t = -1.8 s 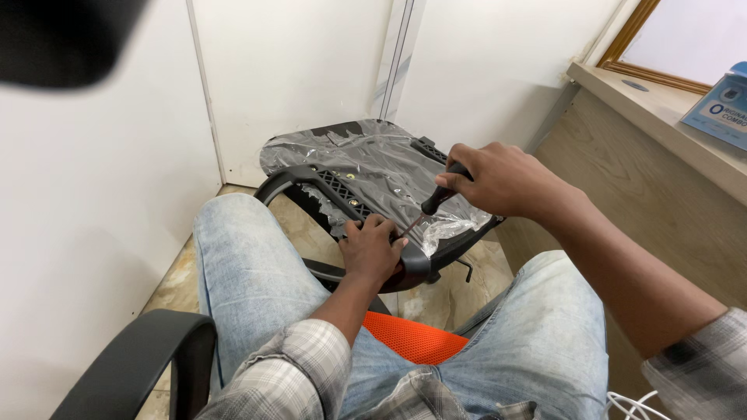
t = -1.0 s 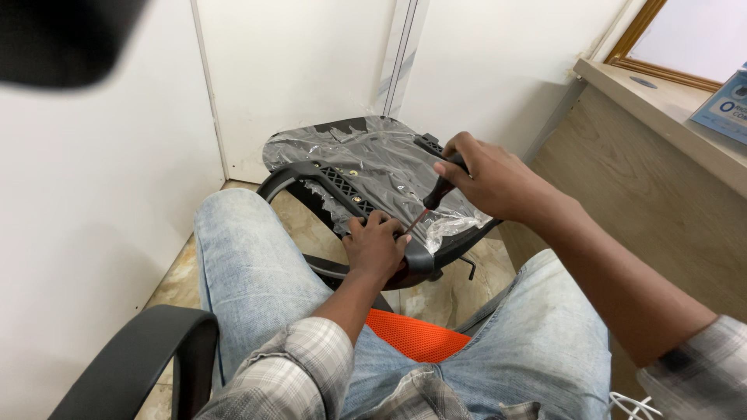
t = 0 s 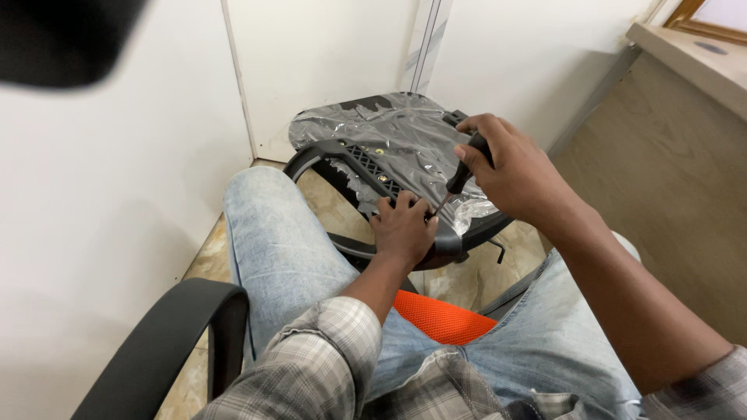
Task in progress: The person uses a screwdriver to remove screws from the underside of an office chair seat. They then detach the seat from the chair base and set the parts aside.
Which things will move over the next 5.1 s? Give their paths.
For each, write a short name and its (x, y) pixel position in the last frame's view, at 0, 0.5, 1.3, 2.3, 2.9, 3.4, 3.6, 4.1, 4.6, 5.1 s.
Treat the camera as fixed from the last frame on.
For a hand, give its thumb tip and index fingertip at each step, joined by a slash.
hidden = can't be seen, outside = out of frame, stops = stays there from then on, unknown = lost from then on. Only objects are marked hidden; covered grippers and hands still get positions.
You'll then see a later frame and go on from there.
plastic-wrapped office chair seat with armrests: (397, 157) (396, 156) (417, 152) (406, 145) (402, 146) (402, 146) (402, 148) (404, 144) (406, 146) (421, 148)
left hand: (437, 223)/(428, 209) (428, 225)/(420, 209) (422, 216)/(415, 201) (422, 217)/(415, 206) (432, 220)/(424, 207) (434, 222)/(424, 213) (434, 224)/(421, 214) (436, 223)/(428, 215) (437, 225)/(430, 213) (428, 226)/(418, 218)
right hand: (456, 148)/(465, 129) (468, 172)/(465, 128) (467, 164)/(471, 126) (477, 156)/(475, 122) (474, 147)/(476, 122) (475, 155)/(471, 139) (478, 147)/(467, 127) (483, 148)/(484, 140) (486, 156)/(492, 156) (468, 182)/(473, 157)

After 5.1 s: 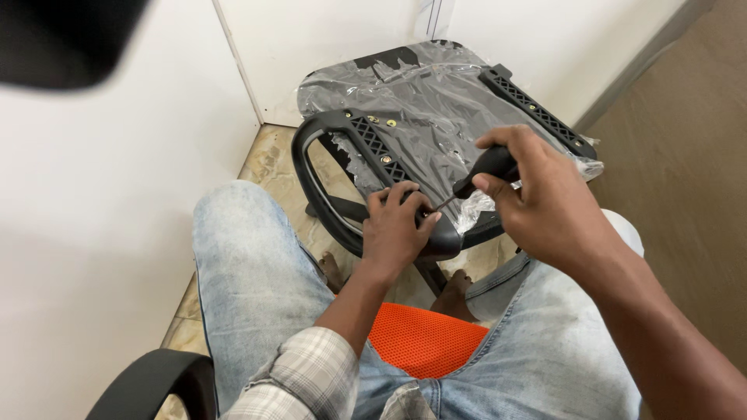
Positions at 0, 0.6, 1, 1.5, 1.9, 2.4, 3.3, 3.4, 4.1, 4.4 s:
black-handled screwdriver: (470, 183) (479, 172) (474, 168) (473, 162) (466, 163) (456, 165) (465, 158) (462, 155) stops
plastic-wrapped office chair seat with armrests: (427, 126) (418, 130) (417, 131) (415, 133) (411, 137) (424, 127) (425, 125) (424, 123) (416, 129) (415, 130)
left hand: (437, 222)/(426, 211) (429, 228)/(421, 206) (430, 226)/(420, 208) (429, 226)/(419, 204) (428, 216)/(420, 206) (421, 212)/(416, 199) (422, 222)/(414, 207) (423, 223)/(417, 208) (423, 209)/(417, 203) (423, 207)/(417, 201)
right hand: (478, 184)/(487, 149) (501, 170)/(509, 133) (493, 160)/(499, 132) (494, 155)/(497, 127) (482, 147)/(488, 123) (466, 148)/(466, 102) (480, 135)/(491, 92) (474, 130)/(486, 86) (469, 140)/(468, 100) (475, 141)/(472, 99)

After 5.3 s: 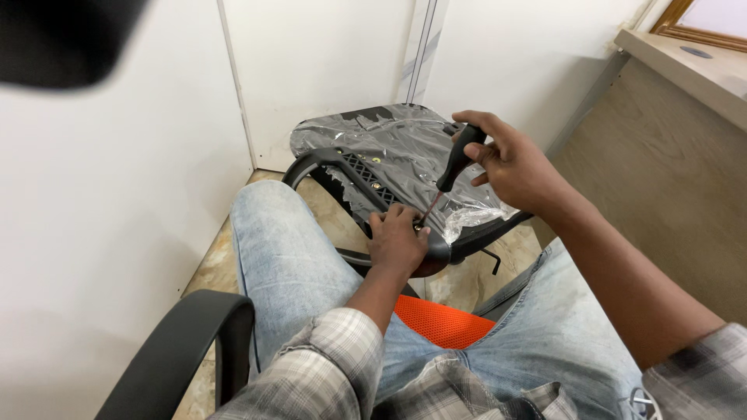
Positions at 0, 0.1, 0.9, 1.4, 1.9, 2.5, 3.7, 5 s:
black-handled screwdriver: (451, 174) (453, 176) (454, 176) (452, 172) (451, 155) (461, 151) (449, 181) (475, 178)
left hand: (428, 232)/(419, 216) (433, 237)/(420, 213) (435, 246)/(426, 220) (434, 244)/(423, 218) (476, 172)/(458, 168) (489, 163)/(463, 139) (435, 195)/(425, 183) (438, 251)/(426, 225)
right hand: (468, 150)/(455, 117) (471, 150)/(459, 122) (478, 148)/(463, 122) (462, 145)/(469, 126) (472, 147)/(450, 130) (475, 146)/(463, 129) (467, 161)/(460, 149) (496, 162)/(499, 147)

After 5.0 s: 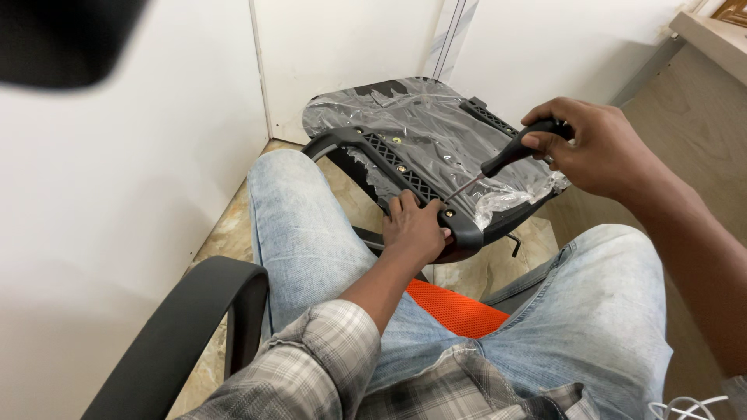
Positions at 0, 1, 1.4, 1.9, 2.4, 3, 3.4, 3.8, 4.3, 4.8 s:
black-handled screwdriver: (501, 160) (501, 161) (496, 155) (489, 154) (497, 143) (502, 137) (496, 137) (500, 128) (485, 136) (472, 134)
left hand: (452, 235)/(441, 207) (451, 231)/(449, 209) (452, 214)/(449, 208) (483, 200)/(467, 173) (523, 162)/(497, 130) (529, 154)/(515, 132) (521, 160)/(502, 138) (437, 229)/(420, 203) (424, 190)/(420, 170) (431, 193)/(428, 177)
right hand: (526, 143)/(529, 128) (520, 133)/(529, 120) (504, 116)/(518, 107) (510, 120)/(511, 110) (514, 125)/(519, 107) (506, 124)/(506, 107) (511, 135)/(504, 113) (531, 98)/(541, 72) (518, 114)/(520, 91) (504, 112)/(501, 91)

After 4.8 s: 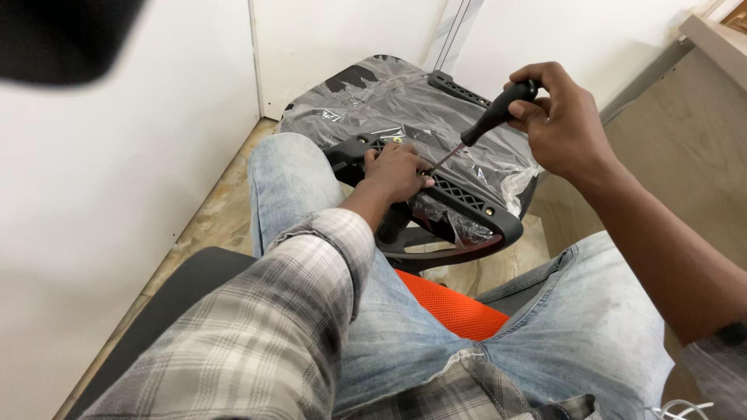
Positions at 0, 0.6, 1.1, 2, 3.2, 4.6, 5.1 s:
black-handled screwdriver: (481, 127) (487, 141) (493, 150) (477, 136) (473, 144) (478, 130) (478, 140)
left hand: (431, 186)/(428, 170) (440, 206)/(435, 182) (436, 217)/(430, 196) (442, 210)/(433, 188) (441, 192)/(434, 180) stops
right hand: (516, 106)/(514, 83) (524, 127)/(521, 104) (533, 135)/(526, 114) (500, 108)/(497, 84) (480, 142)/(501, 130) (482, 134)/(472, 106) (486, 120)/(517, 125)

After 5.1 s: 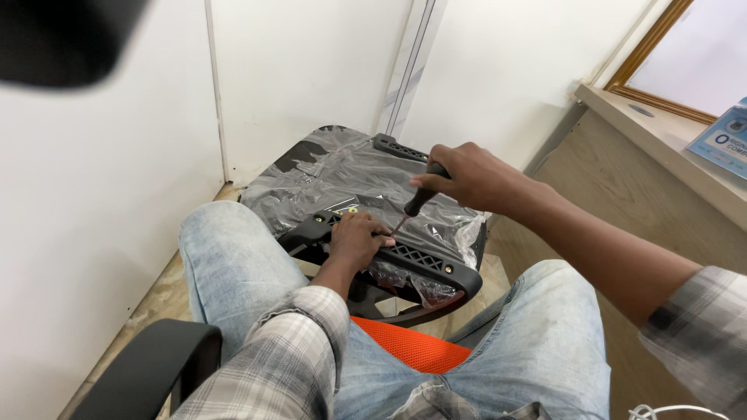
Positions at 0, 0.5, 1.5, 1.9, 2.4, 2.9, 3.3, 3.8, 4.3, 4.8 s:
black-handled screwdriver: (418, 201) (413, 200) (503, 240) hidden hidden hidden hidden (485, 216) (451, 198) (435, 199)
plastic-wrapped office chair seat with armrests: (368, 201) (368, 200) (373, 202) (382, 204) (391, 200) (399, 203) (401, 204) (403, 203) (384, 205) (390, 201)
left hand: (395, 241)/(389, 234) (396, 242)/(390, 235) (412, 250)/(399, 232) (384, 240)/(379, 225) (302, 196)/(255, 209) (324, 206)/(288, 220) (333, 203)/(318, 174) (403, 255)/(384, 227) (407, 257)/(388, 233) (407, 259)/(383, 234)
right hand: (421, 184)/(449, 186) (410, 159)/(416, 164) (473, 184)/(475, 182) (409, 280)/(417, 242) (431, 278)/(438, 244) (453, 284)/(457, 252) (452, 277)/(455, 245) (474, 230)/(483, 204) (451, 165)/(470, 154) (442, 179)/(454, 152)

